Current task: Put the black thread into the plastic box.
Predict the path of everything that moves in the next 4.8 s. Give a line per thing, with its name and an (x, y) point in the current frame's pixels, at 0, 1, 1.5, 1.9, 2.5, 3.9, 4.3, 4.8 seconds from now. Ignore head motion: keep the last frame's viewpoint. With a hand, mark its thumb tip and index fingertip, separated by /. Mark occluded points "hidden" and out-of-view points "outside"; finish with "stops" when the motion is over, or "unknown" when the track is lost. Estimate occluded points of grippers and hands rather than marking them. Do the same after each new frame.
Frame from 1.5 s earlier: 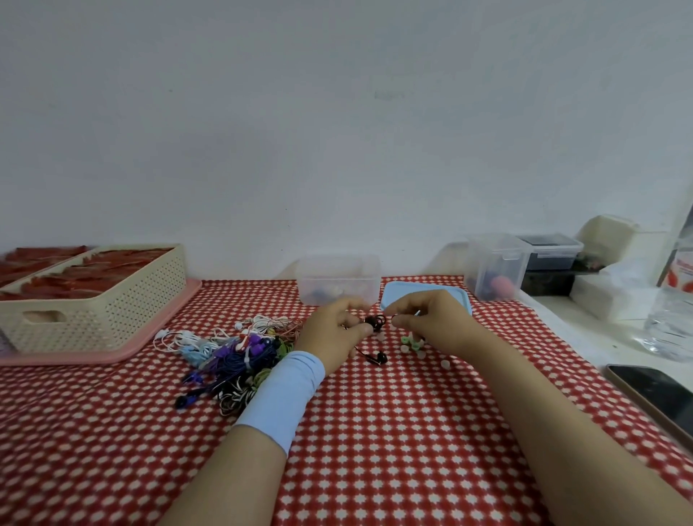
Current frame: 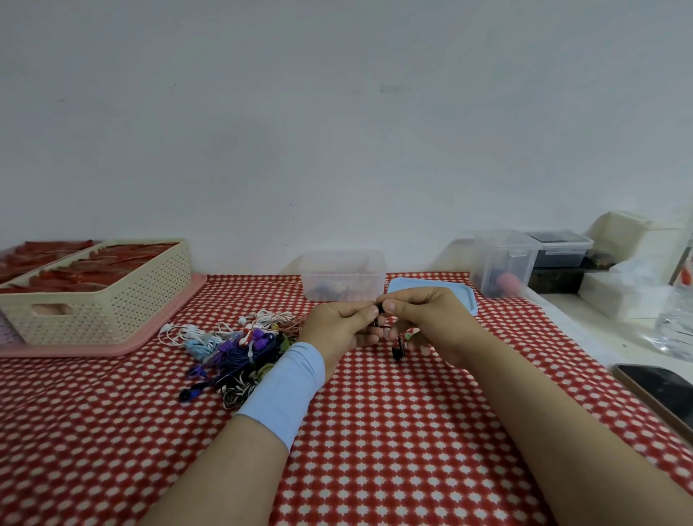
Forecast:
black wired earphones: (379, 322) (379, 332) (378, 347) (378, 349) (377, 350) (377, 358) stops

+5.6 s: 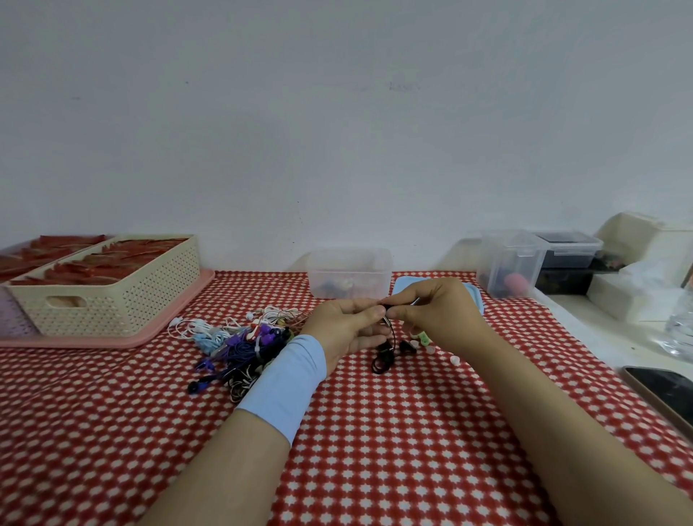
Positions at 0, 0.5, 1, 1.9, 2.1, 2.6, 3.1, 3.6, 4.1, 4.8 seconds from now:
black wired earphones: (386, 356) (386, 351) (384, 352) (368, 342) (361, 343) (363, 344) (363, 342) (369, 339) (390, 338) (367, 345)
left hand: (383, 311)/(387, 306) (381, 309)/(384, 299) (382, 313)/(389, 305) (364, 302)/(363, 297) (367, 309)/(369, 291) (381, 327)/(385, 308) (376, 325)/(380, 305) (372, 328)/(373, 316) (399, 335)/(396, 328) (371, 295)/(386, 292)
right hand: (388, 310)/(383, 301) (389, 303)/(385, 297) (390, 307)/(382, 307) (401, 325)/(399, 328) (398, 344)/(396, 343) (437, 322)/(427, 323) (422, 311)/(417, 306) (390, 329)/(385, 330) (398, 320)/(393, 320) (392, 298)/(378, 294)

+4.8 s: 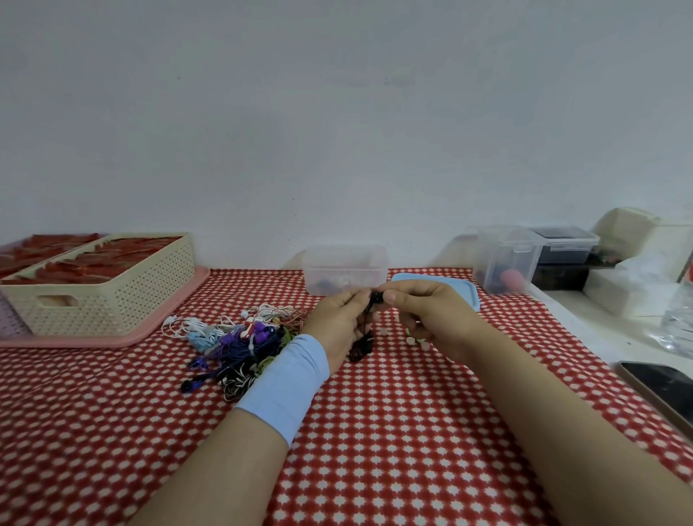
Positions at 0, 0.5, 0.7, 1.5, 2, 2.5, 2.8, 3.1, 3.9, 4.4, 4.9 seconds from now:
black wired earphones: (363, 343) (370, 344) (382, 345) (371, 350) (372, 348) (379, 349) (378, 350) (377, 349) (388, 346) (373, 350) (373, 349)
left hand: (367, 292)/(382, 289) (374, 297)/(386, 286) (373, 297)/(386, 290) (380, 298)/(396, 294) (371, 293)/(381, 291) (373, 297)/(381, 301) (373, 300)/(381, 297) (373, 298)/(380, 298) (379, 303)/(382, 287) stops

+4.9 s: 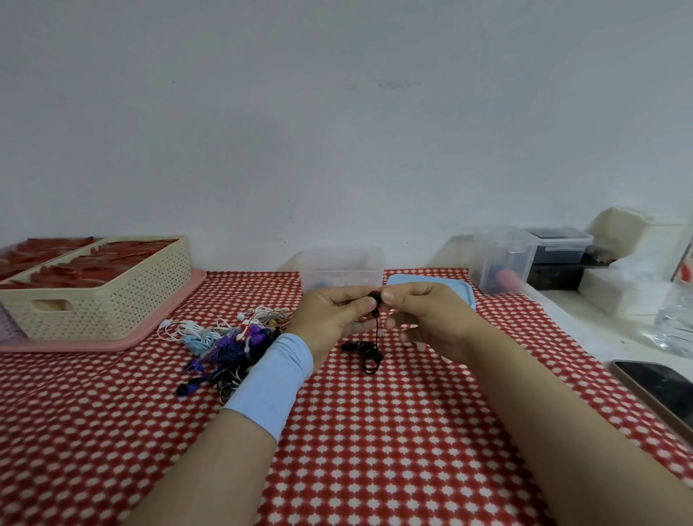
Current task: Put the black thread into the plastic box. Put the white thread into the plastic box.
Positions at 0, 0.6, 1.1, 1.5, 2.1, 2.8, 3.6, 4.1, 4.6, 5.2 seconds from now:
black wired earphones: (368, 350) (371, 354) (350, 349) (338, 351) (340, 224) hidden hidden hidden hidden hidden
white wired earphones: hidden hidden hidden hidden (273, 313) (273, 313) (248, 272) (302, 227) (359, 309) (360, 322)
left hand: (372, 301)/(382, 289) (370, 308)/(377, 294) (349, 310)/(353, 297) (332, 301)/(333, 293) (316, 223)/(323, 219) (302, 254)/(310, 253) (253, 269)/(253, 257) (295, 229)/(301, 230) (352, 310)/(354, 312) (375, 336)/(375, 329)
right hand: (381, 295)/(374, 301) (378, 299)/(371, 303) (347, 349)/(356, 332) (347, 354)/(346, 342) (357, 224)/(356, 228) (317, 248)/(314, 256) (261, 266)/(261, 267) (308, 251)/(301, 255) (379, 311)/(374, 317) (398, 347)/(396, 341)

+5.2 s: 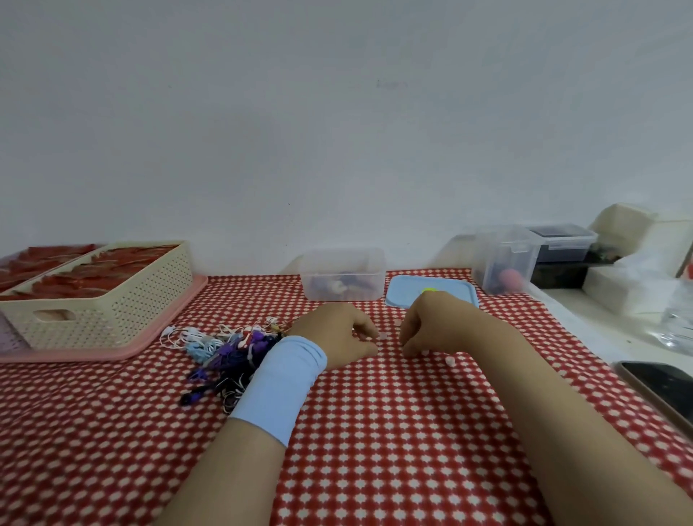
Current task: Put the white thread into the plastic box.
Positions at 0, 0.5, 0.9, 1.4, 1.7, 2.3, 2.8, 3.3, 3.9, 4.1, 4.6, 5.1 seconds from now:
white wired earphones: (363, 327) (364, 339) (360, 347) (365, 348) (366, 349) (367, 353) (363, 358) (357, 360) (357, 361) (360, 359) (367, 366) (365, 366)
left hand: (378, 341)/(379, 334) (377, 321)/(379, 309) (373, 316)/(372, 309) (371, 312)/(381, 305) (371, 317)/(381, 314) (371, 319)/(380, 316) (371, 317)/(378, 314) (366, 313)/(372, 314) (370, 316)/(375, 316) (373, 316)/(377, 315) (375, 323)/(383, 320) (371, 319)/(370, 315)
right hand: (402, 351)/(400, 345) (397, 297)/(392, 300) (383, 303)/(376, 306) (383, 305)/(370, 309) (382, 311)/(368, 313) (382, 311)/(366, 313) (381, 310)/(371, 314) (379, 312)/(372, 308) (379, 305)/(371, 303) (387, 309)/(372, 309) (385, 320)/(371, 322) (408, 298)/(403, 303)

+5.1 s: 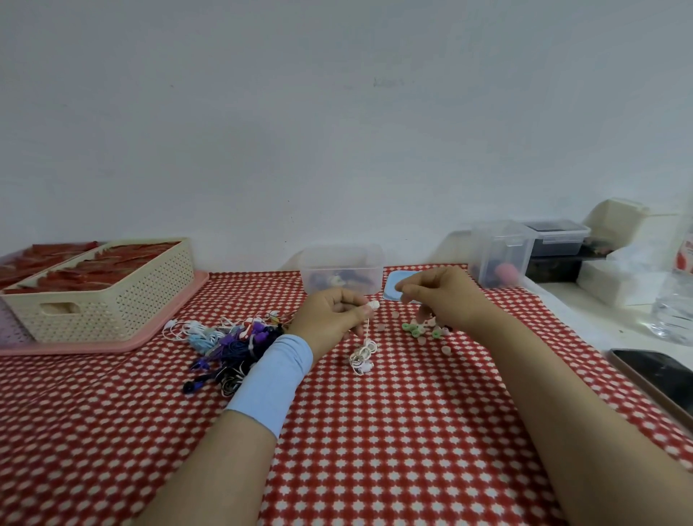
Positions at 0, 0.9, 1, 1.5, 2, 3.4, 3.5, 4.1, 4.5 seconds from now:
white wired earphones: (363, 355) (363, 358) (363, 358) (366, 362) (361, 335) (363, 342) (362, 342) (361, 344) (358, 346)
left hand: (368, 309)/(367, 305) (362, 332)/(354, 319) (359, 331)/(352, 320) (380, 376)/(380, 359) (360, 298)/(365, 298) (364, 296)/(375, 296) (365, 299)/(375, 304) stops
right hand: (405, 289)/(400, 294) (405, 317)/(403, 317) (394, 316)/(393, 316) (380, 339)/(379, 332) (381, 315)/(381, 322) (375, 294)/(363, 297) (376, 297)/(365, 299) (374, 297)/(366, 295) (372, 305)/(366, 295)

